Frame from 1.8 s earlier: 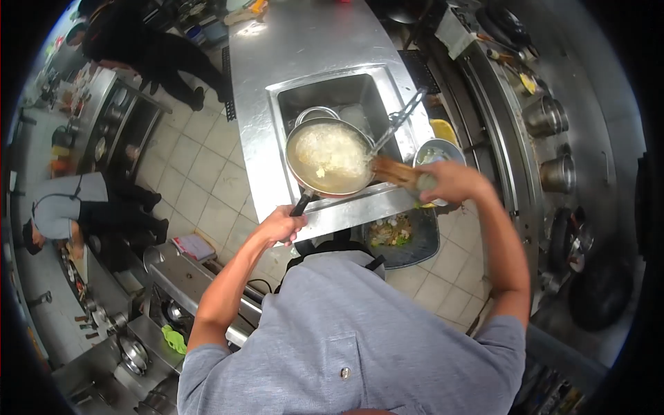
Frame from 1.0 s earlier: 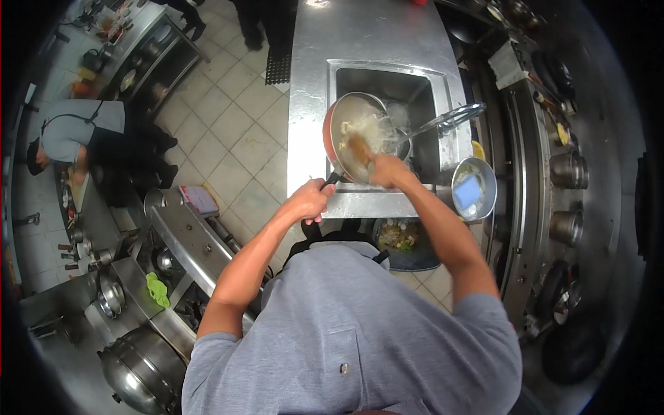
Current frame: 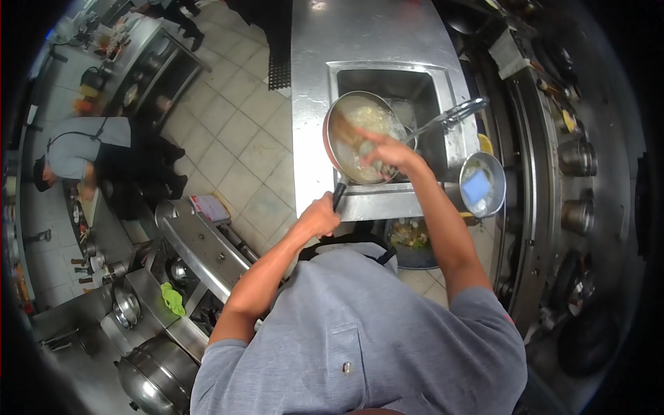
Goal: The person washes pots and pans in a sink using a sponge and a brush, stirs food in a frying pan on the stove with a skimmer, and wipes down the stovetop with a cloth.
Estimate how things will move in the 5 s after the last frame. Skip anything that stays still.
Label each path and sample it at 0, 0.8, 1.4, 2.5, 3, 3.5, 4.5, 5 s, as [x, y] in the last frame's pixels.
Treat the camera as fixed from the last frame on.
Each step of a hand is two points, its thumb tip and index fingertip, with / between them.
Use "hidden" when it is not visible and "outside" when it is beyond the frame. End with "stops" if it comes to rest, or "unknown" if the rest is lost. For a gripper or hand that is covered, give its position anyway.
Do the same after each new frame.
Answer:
bamboo wok brush: [359, 143] [367, 157] [363, 170] [401, 166] [389, 173] [377, 177] [388, 158] [379, 168]
right hand: [364, 160]/[361, 126] [372, 182]/[368, 151] [375, 188]/[372, 156] [404, 180]/[390, 151] [402, 187]/[375, 161] [392, 189]/[360, 156] [411, 190]/[391, 168] [383, 190]/[372, 160]

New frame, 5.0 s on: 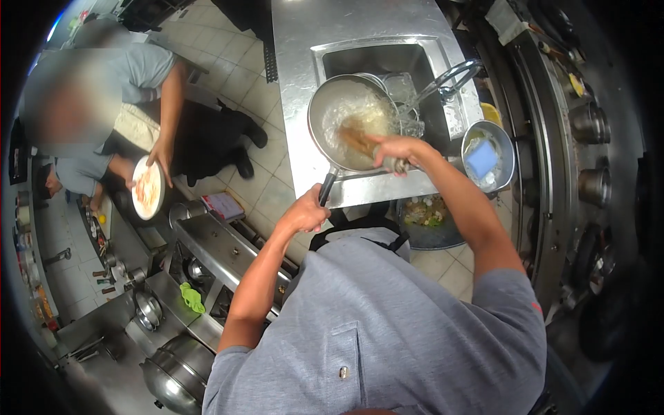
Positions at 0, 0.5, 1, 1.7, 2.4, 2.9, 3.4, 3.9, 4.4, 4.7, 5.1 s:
orange frying pan with black handle: [353, 123] [357, 122] [356, 120] [355, 121] [360, 117] [359, 118] [371, 120] [358, 120] [356, 129] stops
bamboo wok brush: [370, 148] [377, 149] [356, 145] [359, 135] [342, 122] [389, 159] [375, 158] [387, 149] [373, 166] [336, 128] [342, 133]
right hand: [375, 171]/[364, 141] [388, 169]/[378, 138] [386, 153]/[385, 147] [381, 152]/[368, 144] [341, 126]/[340, 104] [385, 167]/[376, 140] [401, 176]/[371, 158] [410, 166]/[392, 155] [410, 179]/[370, 166] [350, 169]/[334, 130] [377, 173]/[345, 143]

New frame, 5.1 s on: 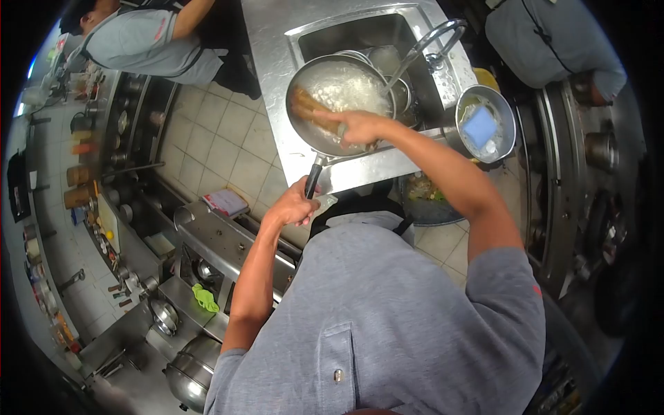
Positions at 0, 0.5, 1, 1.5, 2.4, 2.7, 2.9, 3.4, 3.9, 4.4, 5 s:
orange frying pan with black handle: [340, 106] [338, 105] [336, 100] [336, 98] [339, 99] [338, 92] [340, 98] stops
bamboo wok brush: [322, 116] [348, 134] [357, 129] [335, 111] [379, 127] [330, 111] [363, 131] [360, 124] [361, 123] [353, 133] [351, 126]
left hand: [319, 205]/[318, 192] [317, 202]/[315, 189] [320, 188]/[316, 176] [317, 189]/[315, 179] [316, 189]/[315, 175] [316, 184]/[315, 173] [318, 185]/[314, 172] [314, 187]/[312, 175] [315, 188]/[313, 175] [317, 189]/[313, 174] [313, 194]/[311, 178]
right hand: [364, 153]/[327, 126] [375, 150]/[347, 132] [358, 142]/[350, 115] [333, 131]/[331, 102] [378, 143]/[359, 119] [339, 136]/[324, 102] [368, 137]/[350, 117] [354, 130]/[351, 112] [353, 136]/[351, 114] [352, 141]/[344, 120] [355, 118]/[350, 127]

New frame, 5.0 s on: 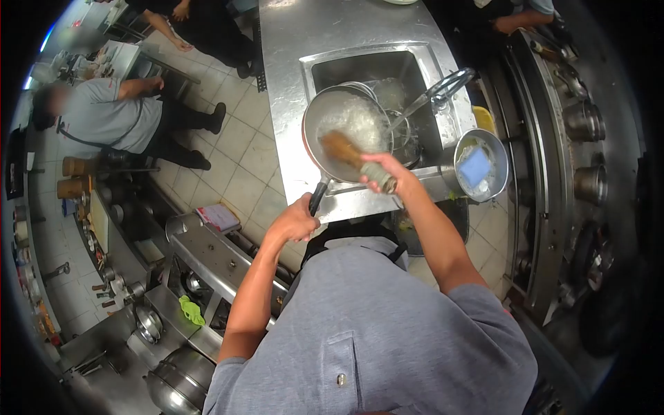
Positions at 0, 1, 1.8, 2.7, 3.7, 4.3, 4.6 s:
bamboo wok brush: [357, 161] [354, 177] [377, 175] [349, 128] [371, 159] [330, 135] [376, 163]
right hand: [362, 154]/[356, 162] [348, 182]/[343, 162] [382, 187]/[363, 165] [362, 162]/[347, 129] [395, 183]/[367, 165] [326, 159]/[328, 127] [383, 182]/[359, 159]

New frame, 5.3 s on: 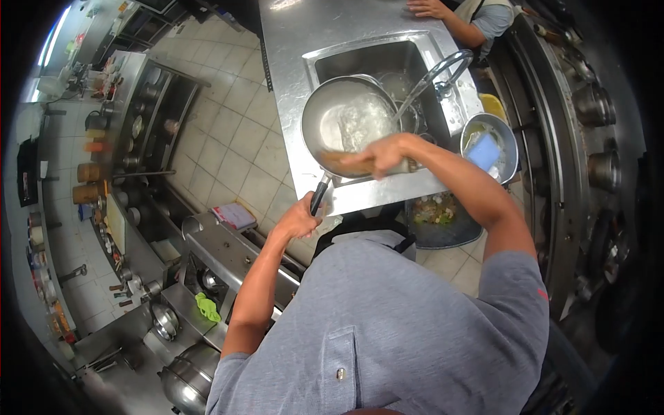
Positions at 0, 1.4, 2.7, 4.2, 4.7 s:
bamboo wok brush: [355, 162] [365, 168] [380, 154] [383, 138] [408, 145]
left hand: [322, 219]/[319, 206] [330, 223]/[324, 213] [354, 189]/[347, 191] [335, 213]/[330, 210] [335, 195]/[328, 197]
right hand: [380, 178]/[343, 159] [401, 162]/[388, 166] [406, 187]/[376, 158] [402, 156]/[384, 138] [429, 169]/[411, 147]

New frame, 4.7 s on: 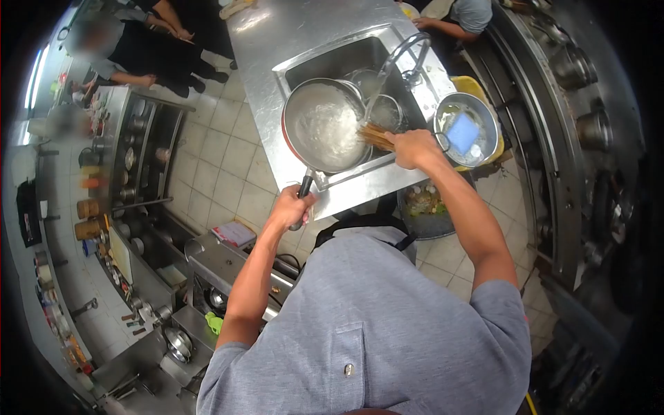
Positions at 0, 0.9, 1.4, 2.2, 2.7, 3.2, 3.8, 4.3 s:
orange frying pan with black handle: [326, 126] [284, 103] [236, 145] [334, 106] [372, 114] [361, 82] [322, 88] [218, 152]
bamboo wok brush: [381, 138] [410, 249] [375, 205] hidden hidden hidden hidden hidden
left hand: [317, 198]/[310, 200] [252, 183]/[245, 177] [230, 223]/[227, 221] [322, 168]/[320, 173] [374, 94]/[379, 96] [367, 95]/[369, 96] [313, 159]/[307, 145] [260, 231]/[236, 220]
right hand: [406, 158]/[385, 139] [412, 267]/[411, 257] [384, 198]/[380, 198] [405, 140]/[404, 133] [378, 83]/[375, 88] [390, 85]/[393, 87] [391, 100]/[388, 98] [273, 208]/[270, 209]

